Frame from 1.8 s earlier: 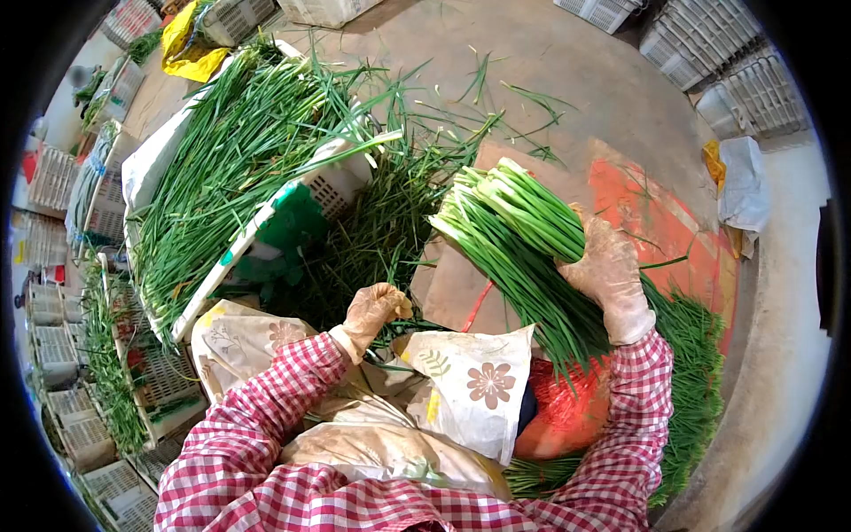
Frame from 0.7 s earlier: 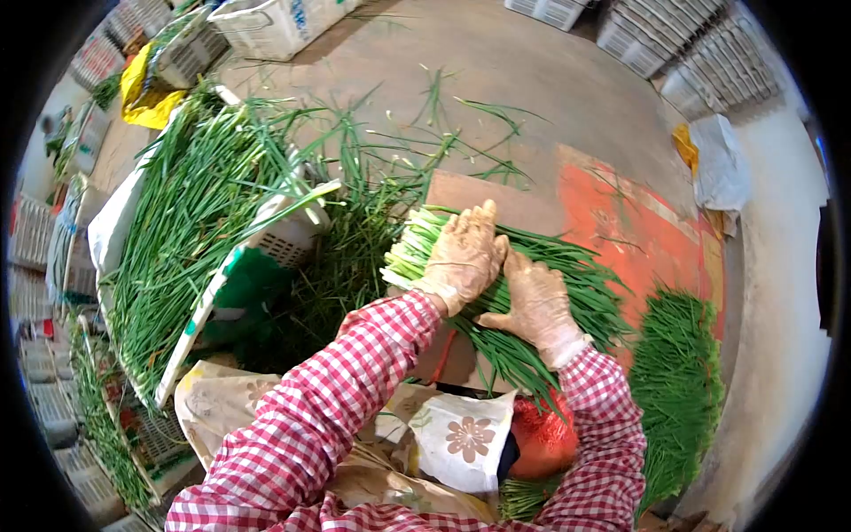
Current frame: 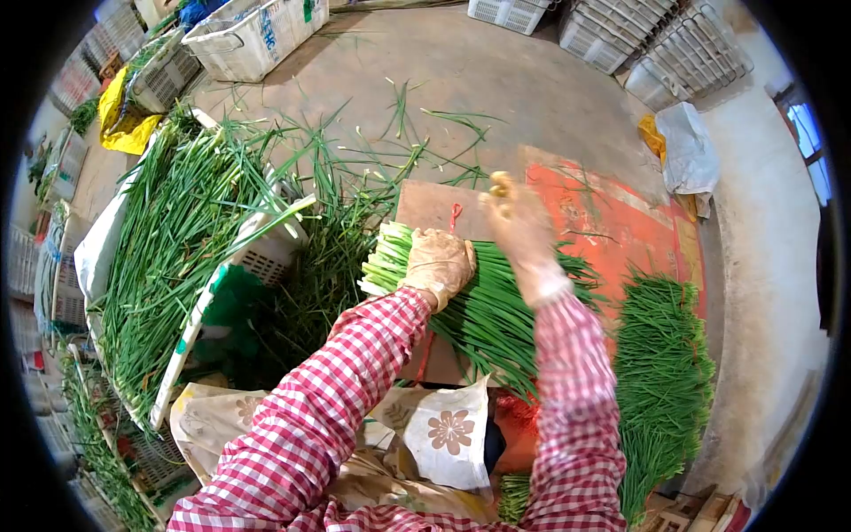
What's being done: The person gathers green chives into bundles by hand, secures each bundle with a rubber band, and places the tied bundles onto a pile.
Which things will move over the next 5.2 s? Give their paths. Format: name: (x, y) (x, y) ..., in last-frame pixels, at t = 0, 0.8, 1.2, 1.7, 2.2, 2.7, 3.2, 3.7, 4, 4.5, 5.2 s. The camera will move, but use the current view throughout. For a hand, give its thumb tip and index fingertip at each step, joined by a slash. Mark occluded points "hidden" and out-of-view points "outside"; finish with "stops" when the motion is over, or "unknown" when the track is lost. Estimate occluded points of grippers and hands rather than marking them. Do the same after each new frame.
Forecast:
large bundle of green chives: (479, 286) (462, 292) (461, 283) (461, 283) (461, 283) (461, 283) (461, 283) (446, 285) (441, 287) (457, 283) (454, 282)
red tie band: (425, 356) (427, 356) (425, 362) (422, 347) (466, 250) (462, 239) (464, 253) (462, 279) (460, 295) (442, 222) (452, 263)
small handful of green chives: hidden hidden hidden hidden hidden hidden hidden hidden hidden (421, 260) (590, 38)
left hand: (467, 248)/(450, 253) (468, 238)/(466, 235) (410, 357)/(431, 343) (420, 363)/(419, 360) (465, 269)/(473, 273) (460, 258)/(465, 268) (455, 267)/(461, 277) (459, 303)/(465, 305) (447, 302)/(451, 311) (441, 283)/(452, 290) (449, 276)/(453, 286)
right hand: (483, 199)/(498, 181) (448, 212)/(448, 212) (441, 216)/(444, 218) (442, 210)/(440, 214) (443, 221)/(448, 217) (440, 224)/(449, 219) (470, 197)/(474, 179) (397, 279)/(402, 226) (405, 262)/(413, 229) (407, 290)/(417, 256) outside

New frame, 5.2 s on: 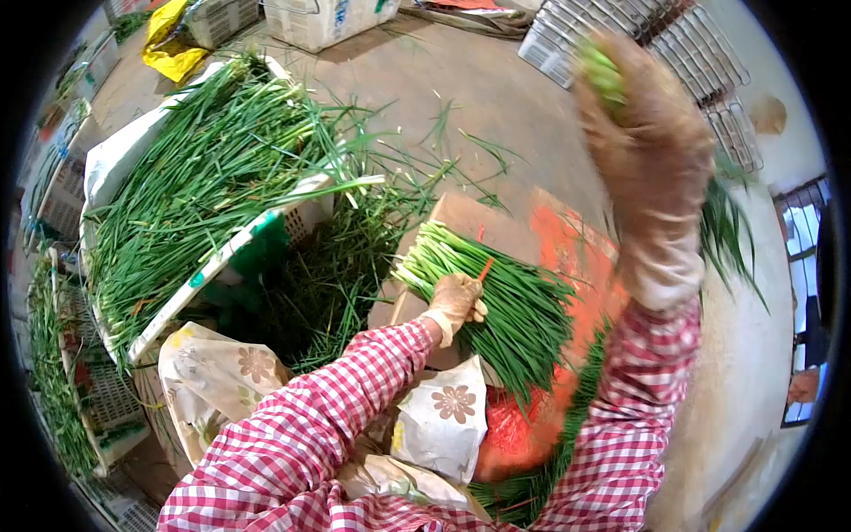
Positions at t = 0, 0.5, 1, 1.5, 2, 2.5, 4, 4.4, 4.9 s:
red tie band: (485, 270) (490, 275) (486, 282) (490, 275) (492, 284) (488, 290) (463, 288) stops
small handful of green chives: (658, 146) (238, 181) (245, 193) stops
left hand: (480, 280)/(480, 290) (483, 288)/(483, 293) (483, 283)/(482, 293) (483, 284)/(483, 295) (481, 290)/(484, 299) (481, 294)/(485, 302) (474, 268)/(474, 274) stops
right hand: (588, 80)/(601, 48) (249, 282)/(240, 277) (463, 243)/(475, 225) (472, 198)/(486, 208) (505, 213)/(504, 214) (480, 232)/(488, 238) (470, 258)/(464, 257) (474, 260)/(468, 257) (478, 266)/(467, 261)

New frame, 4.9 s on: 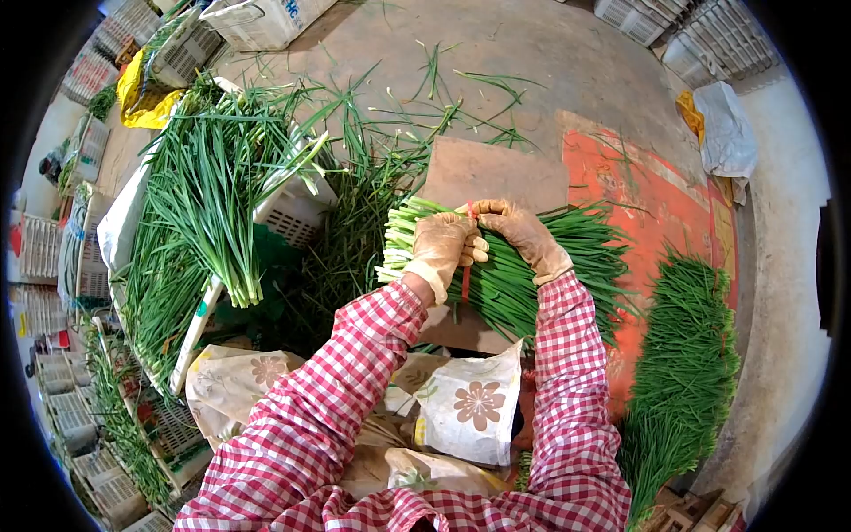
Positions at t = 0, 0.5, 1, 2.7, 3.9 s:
large bundle of green chives: (500, 262) (491, 265) (481, 269) (495, 280) (491, 282)
red tie band: (468, 246) (486, 213) (485, 277) (483, 290) hidden
left hand: (474, 219)/(476, 227) (480, 226)/(481, 236) (335, 222)/(344, 216) (215, 30)/(206, 12) (497, 301)/(496, 263)
right hand: (478, 220)/(466, 215) (483, 214)/(474, 219) (530, 242)/(517, 258) (519, 258)/(505, 270) (541, 262)/(525, 275)

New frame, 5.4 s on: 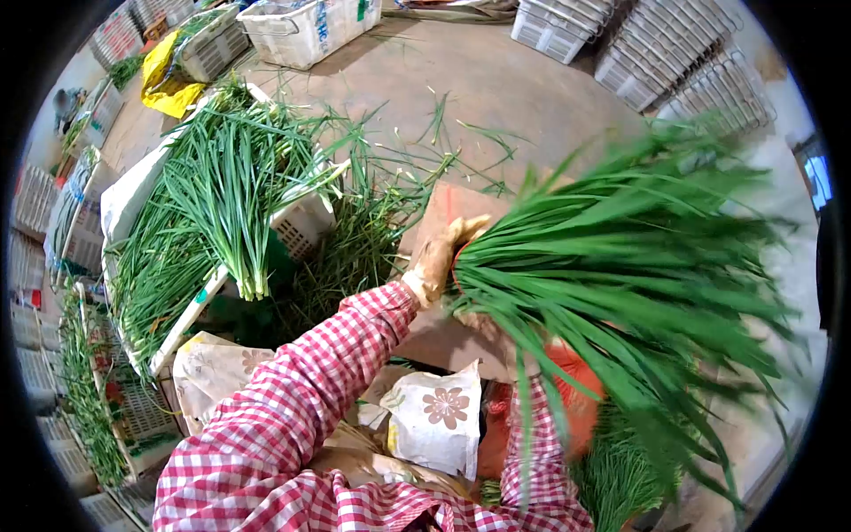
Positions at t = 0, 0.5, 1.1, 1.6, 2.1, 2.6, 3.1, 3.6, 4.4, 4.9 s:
large bundle of green chives: (572, 259) (595, 239) (515, 270) (509, 262) (509, 272) (501, 264) (507, 259) (528, 264) (488, 504) (503, 475)
red tie band: (456, 263) (472, 254) (481, 275) (445, 236) (480, 250) (474, 308) (458, 291) (503, 277) outside (558, 484)
left hand: (459, 220)/(487, 216) (469, 211)/(486, 220) (455, 241)/(461, 230) (457, 226)/(472, 213) (461, 312)/(465, 255) (467, 314)/(464, 262) (428, 316)/(440, 248) (464, 262)/(508, 224) (569, 524)/(588, 531) (387, 273)/(471, 253)
right hand: (486, 323)/(496, 300) (478, 288)/(481, 266) (425, 312)/(419, 284) (451, 246)/(457, 242) (479, 262)/(464, 270) (468, 355)/(481, 327) (479, 416)/(486, 405) (497, 446)/(510, 426) outside/(483, 530) outside/(515, 509)

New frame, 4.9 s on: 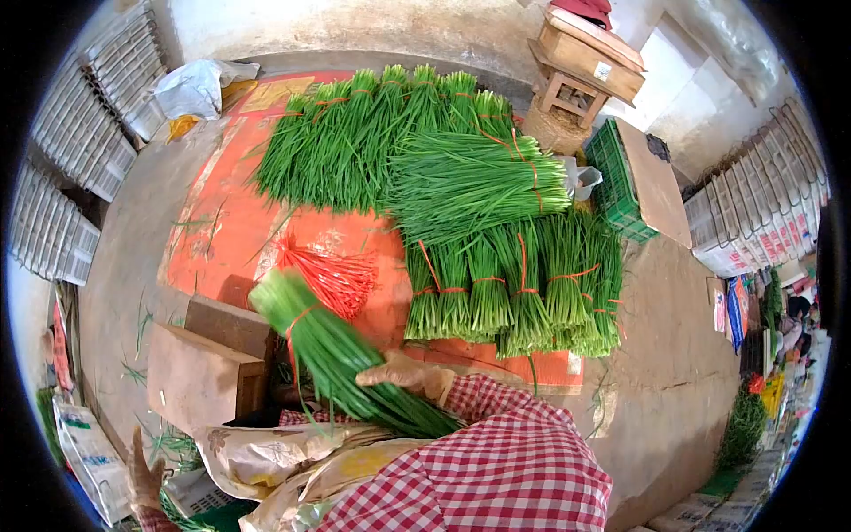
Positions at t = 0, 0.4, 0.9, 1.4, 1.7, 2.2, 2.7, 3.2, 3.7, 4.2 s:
large bundle of green chives: (339, 359) (470, 218) (479, 196) (479, 196) (479, 196) (479, 196) (479, 196) (479, 196) hidden hidden
red tie band: (293, 332) (527, 176) hidden hidden hidden hidden hidden hidden hidden hidden
red tie band: hidden hidden hidden hidden hidden (308, 297) (340, 310) (191, 350) (204, 415) (183, 456)
left hand: (159, 469)/(133, 428) (178, 505)/(157, 477) (183, 484)/(168, 462) (306, 398)/(294, 371) (308, 406)/(304, 389) (314, 405)/(310, 386) (314, 406)/(309, 385) (318, 404)/(318, 388) outside outside/(218, 526)
right hand: (360, 381)/(346, 363) (480, 212)/(493, 211) (449, 262)/(445, 264) (353, 333)/(362, 329) (297, 302)/(306, 299) (292, 294)/(299, 297) (329, 311)/(331, 308) (185, 347)/(182, 346) (178, 406)/(175, 412) (160, 449)/(146, 457)

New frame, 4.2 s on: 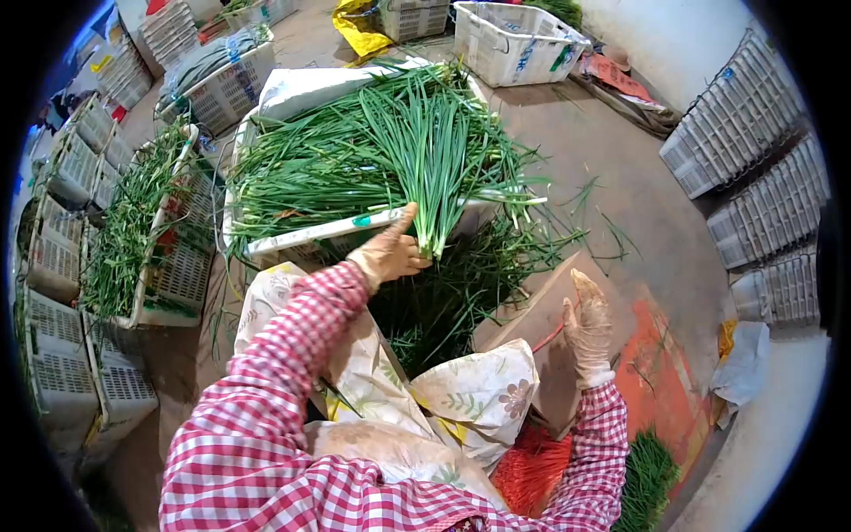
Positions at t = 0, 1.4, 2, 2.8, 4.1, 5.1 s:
small handful of green chives: (425, 166) (589, 371) (575, 338) stops
thick bunch of untrimmed chives: hidden hidden hidden (364, 83) (401, 76) (407, 82)
left hand: (406, 203)/(431, 244) (561, 359)/(555, 337) (279, 278)/(284, 278) (254, 298)/(262, 297) (401, 101)/(391, 75) (401, 106)/(391, 95)
right hand: (570, 305)/(578, 276) (594, 386)/(608, 340) (537, 261)/(570, 206) (513, 248)/(507, 251) (431, 179)/(435, 170) (428, 175)/(431, 170)

